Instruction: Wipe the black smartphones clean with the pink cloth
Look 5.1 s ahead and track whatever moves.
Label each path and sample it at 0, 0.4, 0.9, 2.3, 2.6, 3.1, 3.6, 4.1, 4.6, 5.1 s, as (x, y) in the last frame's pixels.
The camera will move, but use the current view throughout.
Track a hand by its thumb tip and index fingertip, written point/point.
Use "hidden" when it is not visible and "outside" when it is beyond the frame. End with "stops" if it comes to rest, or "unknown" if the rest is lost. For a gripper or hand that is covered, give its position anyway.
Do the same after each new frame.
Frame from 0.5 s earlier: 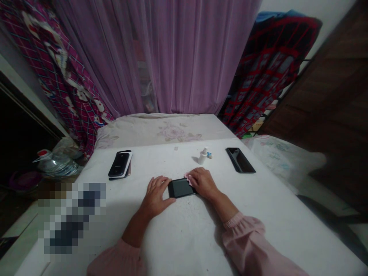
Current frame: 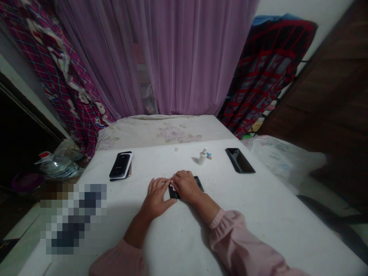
black smartphone: (186, 188) (186, 189) (183, 189) (182, 194) (181, 194) (182, 193) (178, 185) (177, 186) (179, 187) (180, 188)
small pink cloth: (173, 184) (194, 182) (186, 184) (189, 178) (181, 176) (195, 184) (199, 177) (185, 175) (166, 181) (190, 178)
left hand: (172, 198)/(172, 181) (173, 200)/(172, 183) (169, 191)/(170, 178) (186, 205)/(178, 184) (183, 203)/(178, 183) (182, 202)/(177, 183) (168, 193)/(163, 179) (168, 193)/(163, 180) (169, 194)/(164, 179) (170, 196)/(165, 181)
right hand: (172, 182)/(171, 182) (193, 179)/(190, 178) (187, 183)/(183, 180) (191, 180)/(188, 177) (183, 176)/(179, 173) (196, 183)/(193, 180) (201, 176)/(198, 174) (186, 176)/(182, 177) (165, 180)/(163, 180) (191, 178)/(188, 177)

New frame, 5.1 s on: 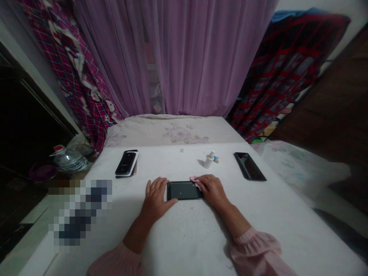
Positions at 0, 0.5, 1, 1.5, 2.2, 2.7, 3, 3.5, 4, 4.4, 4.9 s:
small pink cloth: (195, 181) (178, 181) (195, 180) (196, 179) (171, 184) (170, 190) (173, 183) (194, 180) (177, 187) (197, 187) (194, 183)
right hand: (197, 181)/(193, 179) (179, 182)/(176, 180) (197, 182)/(193, 180) (198, 182)/(195, 179) (175, 192)/(169, 183) (178, 200)/(168, 192) (181, 192)/(173, 181) (198, 190)/(194, 179) (181, 199)/(174, 189) (204, 194)/(197, 187) (198, 193)/(190, 187)

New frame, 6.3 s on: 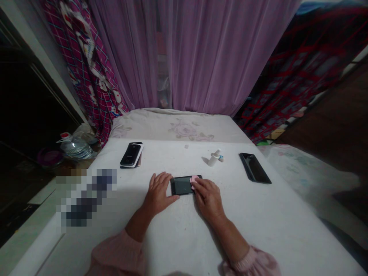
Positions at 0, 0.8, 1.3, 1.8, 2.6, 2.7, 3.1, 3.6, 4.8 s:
small pink cloth: (194, 181) (196, 187) (202, 180) (182, 171) (176, 179) (176, 175) (178, 185) (191, 183) (184, 173)
right hand: (196, 189)/(190, 183) (196, 193)/(191, 190) (202, 183)/(197, 181) (183, 177)/(178, 176) (177, 184)/(172, 183) (178, 181)/(172, 180) (179, 191)/(173, 189) (192, 189)/(187, 187) (187, 181)/(182, 178)

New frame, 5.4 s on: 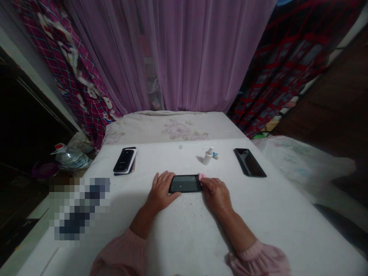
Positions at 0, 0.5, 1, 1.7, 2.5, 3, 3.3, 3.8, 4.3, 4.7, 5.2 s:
black smartphone: (186, 183) (185, 184) (186, 183) (186, 182) (186, 182) (185, 183) (187, 182) (187, 181) (182, 172) (180, 176) (182, 174)
small pink cloth: (201, 178) (180, 177) (195, 180) (183, 183) (171, 185) (196, 175) (179, 180) (206, 174) (194, 166) (190, 164) (164, 174)
left hand: (178, 192)/(176, 175) (178, 192)/(175, 175) (175, 194)/(176, 176) (176, 194)/(170, 167) (177, 195)/(168, 165) (176, 196)/(169, 165) (176, 195)/(170, 166) (174, 188)/(176, 181) (173, 182)/(176, 178) (171, 183)/(173, 178) (166, 184)/(170, 186)
right hand: (205, 184)/(199, 181) (182, 184)/(178, 182) (198, 187)/(192, 184) (186, 189)/(180, 187) (174, 191)/(169, 191) (198, 180)/(192, 179) (181, 187)/(176, 186) (209, 182)/(204, 176) (197, 175)/(192, 170) (193, 172)/(187, 168) (165, 184)/(161, 179)

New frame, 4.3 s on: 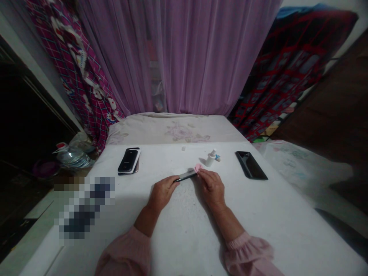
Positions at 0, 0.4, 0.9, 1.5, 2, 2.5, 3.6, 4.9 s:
small pink cloth: (198, 169) (194, 166) (169, 176) (182, 171) (186, 169) (172, 176) (197, 173) (194, 169)
left hand: (177, 184)/(180, 180) (174, 185)/(177, 181) (170, 186)/(173, 188) (175, 185)/(177, 182) (175, 184)/(177, 182) (174, 184)/(176, 183) (175, 184)/(175, 181) (182, 179)/(183, 176)
right hand: (201, 178)/(196, 173) (197, 175)/(191, 171) (170, 186)/(166, 181) (183, 178)/(178, 174) (188, 177)/(182, 172) (173, 185)/(168, 179) (197, 173)/(195, 171) (193, 173)/(188, 165)

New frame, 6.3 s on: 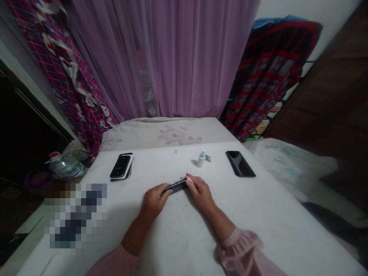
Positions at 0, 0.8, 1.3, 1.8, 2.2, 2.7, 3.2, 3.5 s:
black smartphone: (175, 186) (171, 185) (181, 188) (186, 192) stops
small pink cloth: (187, 179) (194, 178) (198, 180) (207, 179) (203, 177) (189, 182) (184, 182) (194, 179)
left hand: (170, 190)/(172, 188) (163, 187)/(164, 184) (174, 186)/(175, 179) (180, 187)/(183, 183) (176, 202)/(172, 187) (174, 198)/(172, 184) stops
right hand: (188, 181)/(184, 175) (192, 179)/(185, 179) (198, 177)/(193, 173) (208, 175)/(203, 177) (204, 178)/(202, 172) (192, 186)/(187, 180) (188, 186)/(183, 181) (196, 183)/(193, 179)

